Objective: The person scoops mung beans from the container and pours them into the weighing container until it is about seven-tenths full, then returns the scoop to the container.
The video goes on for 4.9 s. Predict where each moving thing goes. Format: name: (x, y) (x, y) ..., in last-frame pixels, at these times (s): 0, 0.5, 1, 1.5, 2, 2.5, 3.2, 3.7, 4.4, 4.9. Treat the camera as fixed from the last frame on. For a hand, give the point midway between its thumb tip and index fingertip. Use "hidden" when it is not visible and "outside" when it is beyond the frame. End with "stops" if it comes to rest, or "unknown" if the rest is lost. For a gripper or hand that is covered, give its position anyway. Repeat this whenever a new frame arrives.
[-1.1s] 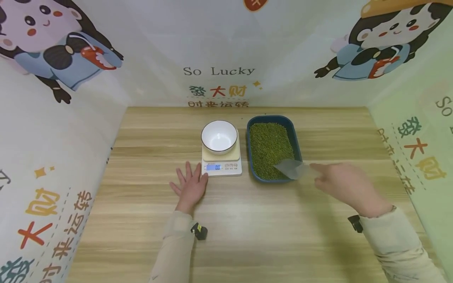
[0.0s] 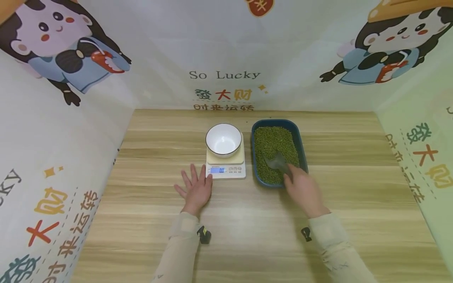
translucent plastic scoop: (279, 163) (271, 153) (272, 152) (273, 151) (274, 150) (274, 147) (276, 142) (276, 143) (275, 141) (270, 131)
right hand: (277, 167) (272, 159) (271, 158) (272, 159) (275, 159) (276, 159) (277, 160) (278, 159) (280, 159) (276, 151)

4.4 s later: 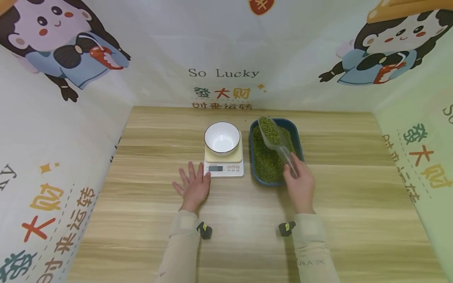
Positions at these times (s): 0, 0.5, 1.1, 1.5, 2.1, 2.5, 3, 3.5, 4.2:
translucent plastic scoop: (274, 140) (269, 129) (247, 132) (242, 141) (241, 149) (239, 148) (240, 147) stops
right hand: (279, 158) (275, 149) (259, 150) (252, 156) (249, 159) (247, 160) (248, 158) (249, 155) (250, 154)

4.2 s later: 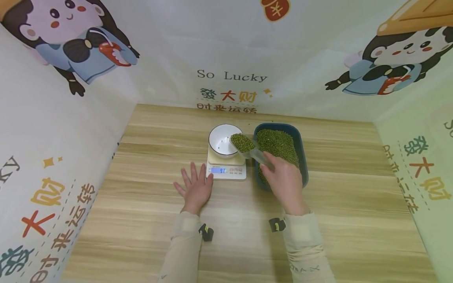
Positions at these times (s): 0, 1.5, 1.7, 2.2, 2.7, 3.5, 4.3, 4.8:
right hand: (255, 157) (255, 158) (256, 158) (255, 157) (255, 156) (256, 150) stops

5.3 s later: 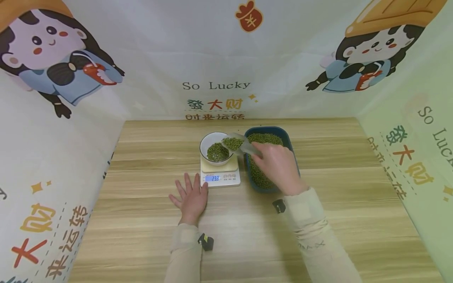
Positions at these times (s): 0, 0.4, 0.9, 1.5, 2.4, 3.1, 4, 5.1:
translucent plastic scoop: (240, 145) (239, 146) (238, 145) (237, 145) (235, 146) (235, 147) (235, 146) (257, 148)
right hand: (245, 149) (244, 148) (243, 149) (243, 148) (241, 151) (241, 151) (241, 152) (262, 150)

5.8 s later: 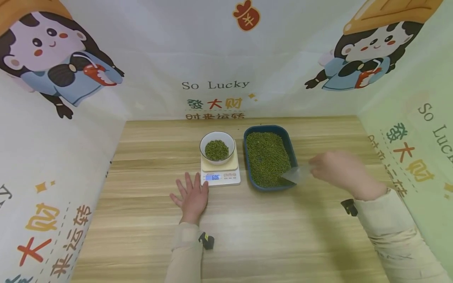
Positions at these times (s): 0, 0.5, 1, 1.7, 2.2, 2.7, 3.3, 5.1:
translucent plastic scoop: (297, 175) (283, 170) (275, 164) (264, 156) stops
right hand: (299, 168) (281, 174) (273, 168) (264, 162) (263, 161) (265, 163) stops

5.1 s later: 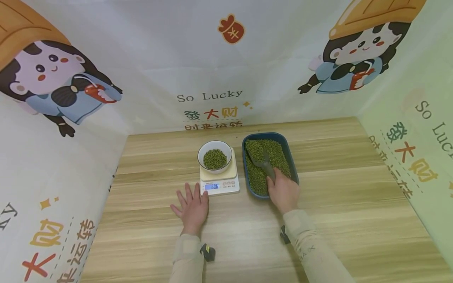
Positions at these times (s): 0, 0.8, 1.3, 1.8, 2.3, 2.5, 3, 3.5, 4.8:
translucent plastic scoop: (263, 162) (261, 157) (261, 157) (262, 155) (270, 149) (271, 146) (274, 153) (262, 149) (234, 151)
right hand: (262, 171) (262, 170) (262, 170) (262, 169) (269, 164) (271, 164) (273, 168) (270, 167) (243, 160)

